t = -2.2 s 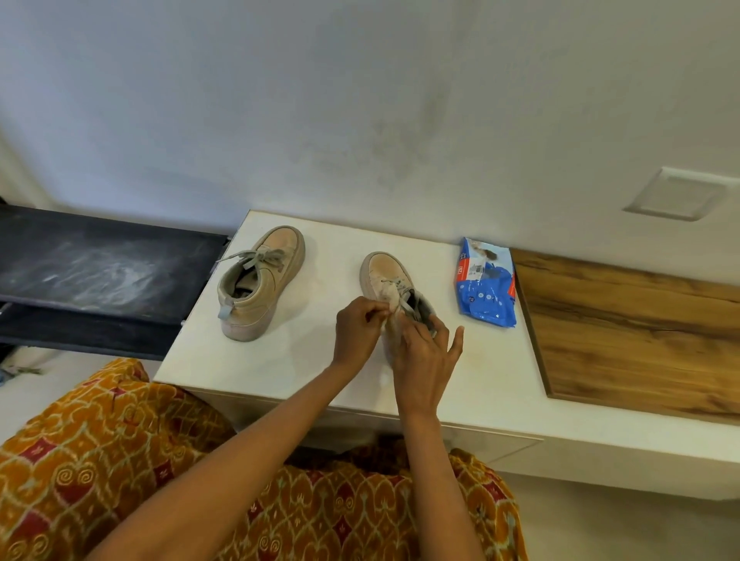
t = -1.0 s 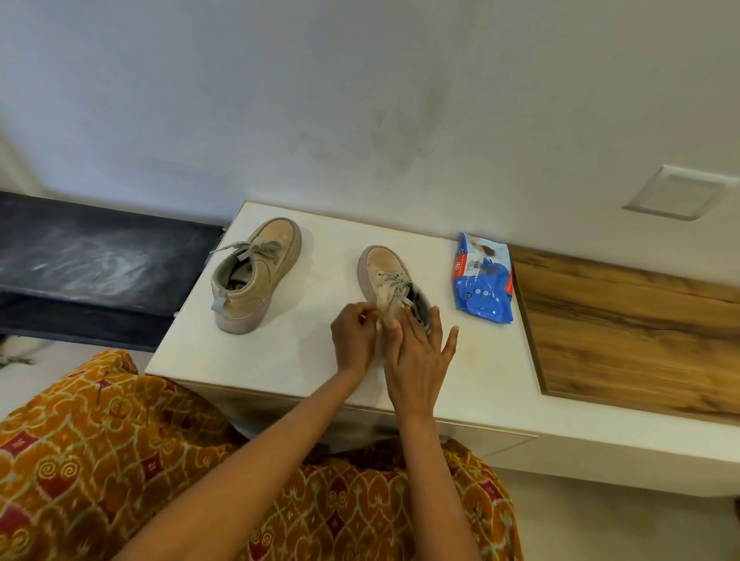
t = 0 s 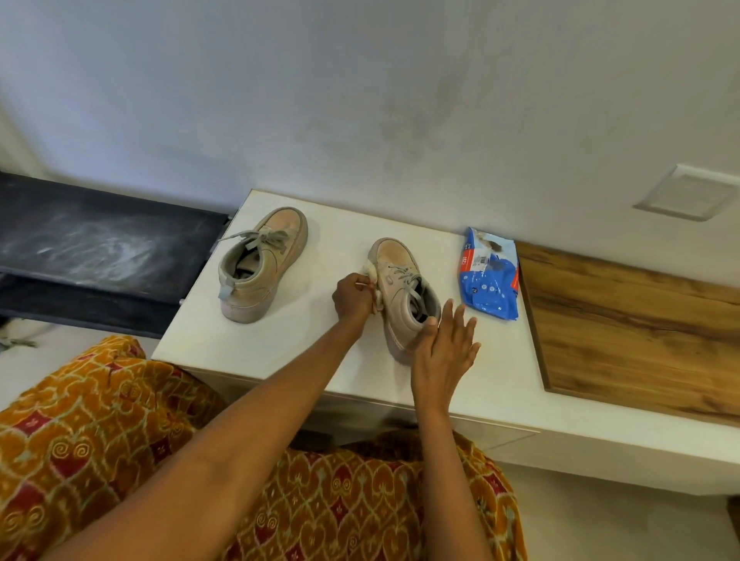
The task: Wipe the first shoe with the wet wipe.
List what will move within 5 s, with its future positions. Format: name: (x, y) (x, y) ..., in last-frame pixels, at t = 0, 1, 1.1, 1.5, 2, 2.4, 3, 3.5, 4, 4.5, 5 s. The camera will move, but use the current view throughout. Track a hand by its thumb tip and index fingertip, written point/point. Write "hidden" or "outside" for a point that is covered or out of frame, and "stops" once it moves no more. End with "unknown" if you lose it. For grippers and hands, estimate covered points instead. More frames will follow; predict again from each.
beige lace-up shoe: (402, 298) (397, 292) (395, 291) (399, 293) (397, 290) (387, 292) (390, 286) (385, 284) (378, 324) (374, 335) (374, 333)
crumpled white wet wipe: (373, 286) (376, 307) (381, 315) (391, 279) (392, 325) (366, 337) (409, 314) (402, 306) (408, 304) (420, 319) (418, 313)
left hand: (365, 291)/(373, 284) (378, 317)/(379, 315) (381, 328)/(383, 323) (386, 282)/(386, 278) (383, 325)/(389, 320) (364, 330)/(371, 325) (387, 310)/(390, 304) (392, 307)/(391, 302) (329, 324)/(338, 321) stops
right hand: (432, 321)/(451, 300) (412, 321)/(425, 303) (412, 321)/(425, 303) (414, 319)/(425, 302) (416, 319)/(425, 303) (369, 344)/(368, 317) (406, 315)/(406, 308) (407, 308)/(406, 300) (422, 306)/(418, 298) (429, 319)/(429, 319) (421, 322)/(426, 310)

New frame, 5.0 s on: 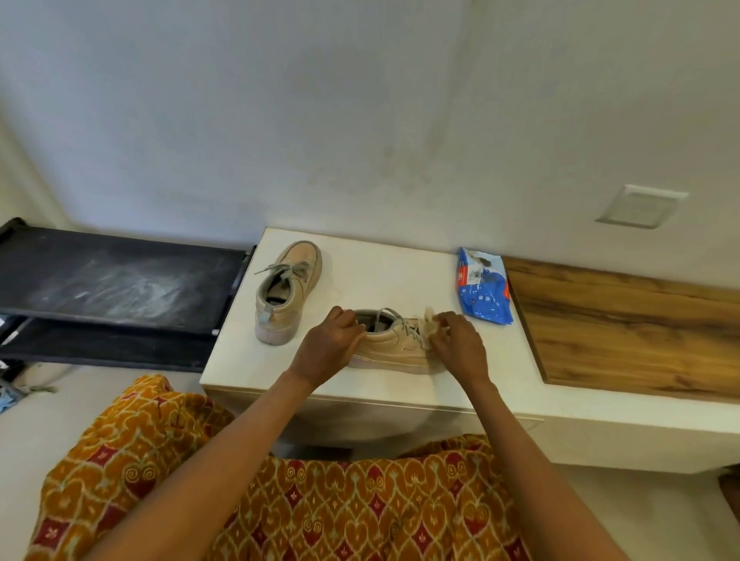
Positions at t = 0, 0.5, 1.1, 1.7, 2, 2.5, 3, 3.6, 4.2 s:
beige lace-up shoe: (395, 342) (401, 343) (403, 343) (402, 344) (405, 347) (407, 345) (409, 345) (404, 343) (411, 344)
crumpled white wet wipe: (429, 324) (445, 329) (439, 330) (454, 321) (442, 340) (455, 333) (459, 333) (435, 309) (457, 321)
left hand: (360, 335)/(360, 333) (364, 337)/(362, 336) (369, 341)/(367, 338) (358, 354)/(368, 336) (364, 363)/(366, 337) (375, 358)/(376, 335) (381, 351)/(380, 336) (380, 351)/(379, 334) (373, 354)/(380, 342)
right hand: (433, 331)/(435, 321) (454, 343)/(456, 341) (445, 341)/(448, 340) (463, 341)/(466, 332) (448, 347)/(455, 352) (463, 339)/(467, 339) (464, 335)/(467, 334) (441, 306)/(447, 315) (464, 318)/(467, 322)

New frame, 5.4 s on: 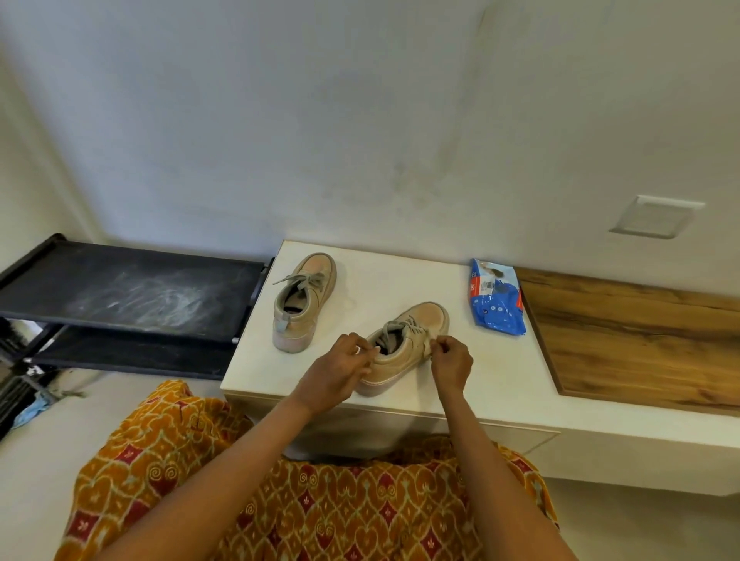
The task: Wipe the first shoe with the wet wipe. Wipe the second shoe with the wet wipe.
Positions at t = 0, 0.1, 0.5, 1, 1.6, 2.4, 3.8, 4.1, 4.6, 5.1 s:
beige lace-up shoe: (404, 346) (401, 345) (406, 327) (416, 306) (410, 312) stops
beige lace-up shoe: (304, 302) (304, 302) (304, 302) (304, 302) (305, 295) (310, 340) (315, 348) stops
crumpled white wet wipe: (430, 346) (421, 346) (397, 359) (449, 345) (363, 349) (352, 373) hidden hidden hidden (355, 366)
left hand: (367, 366)/(375, 350) (368, 369)/(378, 353) (385, 355)/(389, 348) (423, 338)/(426, 331) (293, 313)/(291, 305) (325, 378)/(320, 370) (313, 300)/(318, 305) (322, 358)/(323, 354) (289, 327)/(287, 325) (309, 340)/(305, 331)
right hand: (437, 342)/(434, 341) (429, 344)/(423, 344) (407, 358)/(402, 352) (448, 352)/(444, 338) (367, 351)/(360, 345) (365, 369)/(361, 366) (308, 369)/(315, 352) (356, 332)/(348, 328) (319, 340)/(321, 344) (360, 363)/(361, 357)

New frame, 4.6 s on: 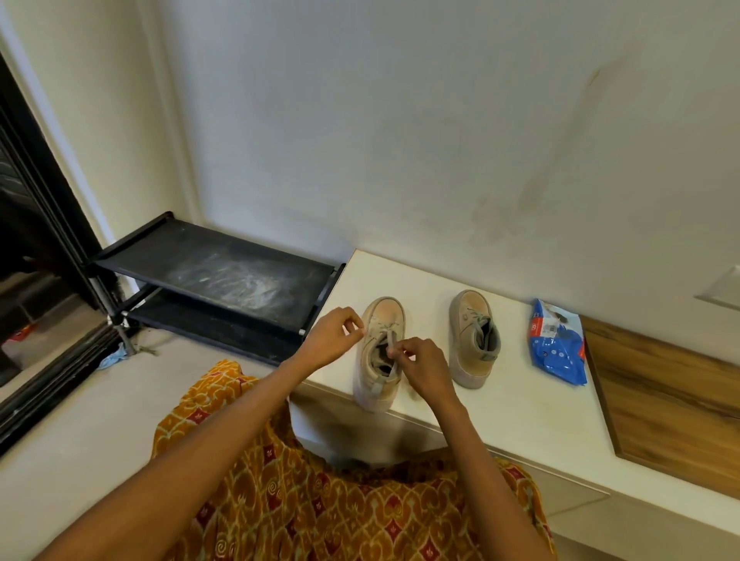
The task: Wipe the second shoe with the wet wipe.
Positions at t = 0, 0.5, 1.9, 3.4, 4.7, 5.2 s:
beige lace-up shoe: (379, 353) (380, 353) (378, 345) (380, 351) (383, 345) (392, 343)
crumpled white wet wipe: hidden (414, 378) (377, 326) (373, 336) (381, 355) (412, 343)
left hand: (364, 328)/(362, 326) (378, 344)/(374, 335) (346, 351)/(351, 344) (350, 343)/(348, 342) (353, 332)/(353, 332) (355, 332)/(355, 332)
right hand: (390, 346)/(389, 350) (419, 376)/(419, 371) (386, 325)/(382, 317) (379, 328)/(383, 326) (383, 348)/(386, 343) (414, 341)/(420, 343)

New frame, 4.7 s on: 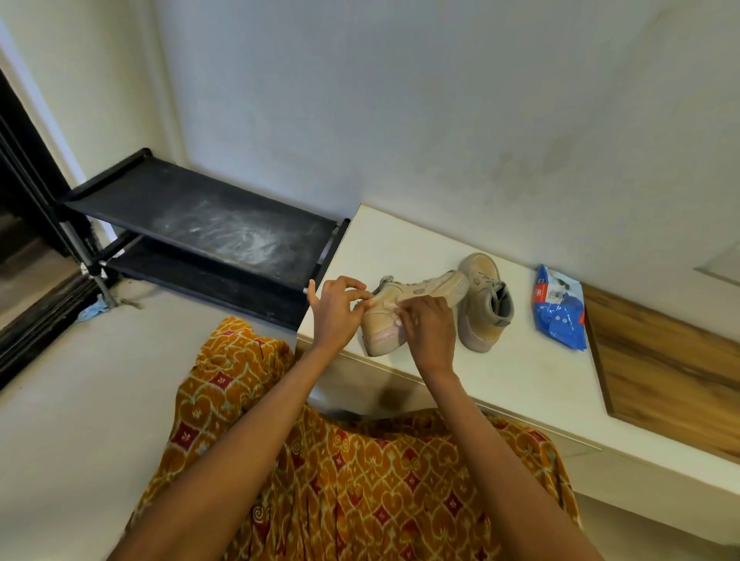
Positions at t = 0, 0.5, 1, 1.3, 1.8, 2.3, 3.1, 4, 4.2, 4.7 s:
beige lace-up shoe: (402, 308) (411, 306) (408, 306) (409, 303) (401, 301) (401, 303) (405, 293) (413, 287) stops
crumpled white wet wipe: (399, 318) (428, 306) (398, 312) (405, 304) (399, 293) (406, 286) (378, 306) (380, 294) (392, 302) (379, 306)
right hand: (401, 311)/(403, 306) (430, 304)/(436, 306) (403, 306)/(405, 305) (413, 297)/(413, 302) (407, 289)/(406, 291) (413, 279)/(413, 283) (382, 310)/(385, 302) (382, 292)/(386, 289) (398, 304)/(401, 300) (381, 309)/(383, 303)

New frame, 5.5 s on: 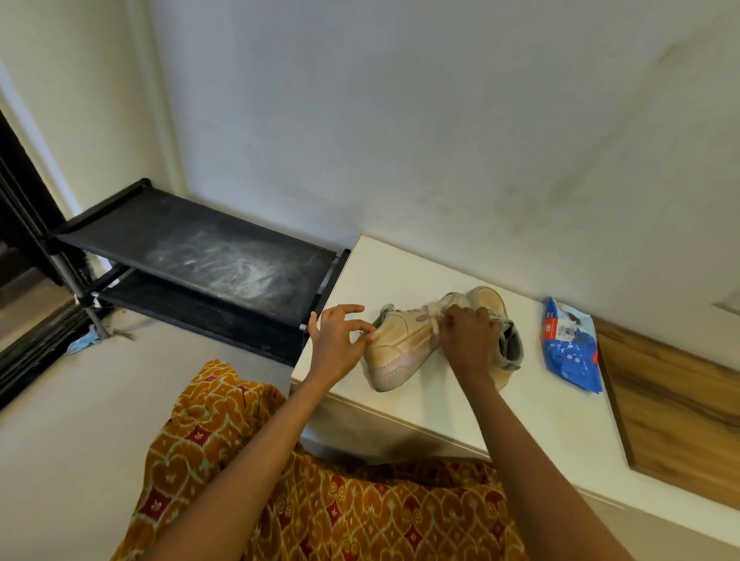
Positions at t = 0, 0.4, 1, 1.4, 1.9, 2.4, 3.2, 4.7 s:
beige lace-up shoe: (410, 339) (402, 332) (398, 340) (409, 344) (397, 342) (397, 335) (381, 341) (389, 338)
crumpled white wet wipe: (437, 316) (386, 327) (395, 317) (420, 336) (411, 347) (417, 338) (396, 335) hidden
left hand: (371, 329)/(372, 328) (368, 328)/(369, 328) (368, 328)/(372, 326) (376, 338)/(379, 334) (357, 345)/(361, 336) (366, 375)/(374, 342) (364, 360)/(349, 327) (361, 365)/(348, 334)
right hand: (445, 316)/(449, 319) (394, 330)/(396, 332) (404, 322)/(405, 320) (428, 334)/(429, 339) (413, 347)/(417, 351) (424, 341)/(420, 333) (402, 329)/(401, 324) (434, 325)/(423, 320)

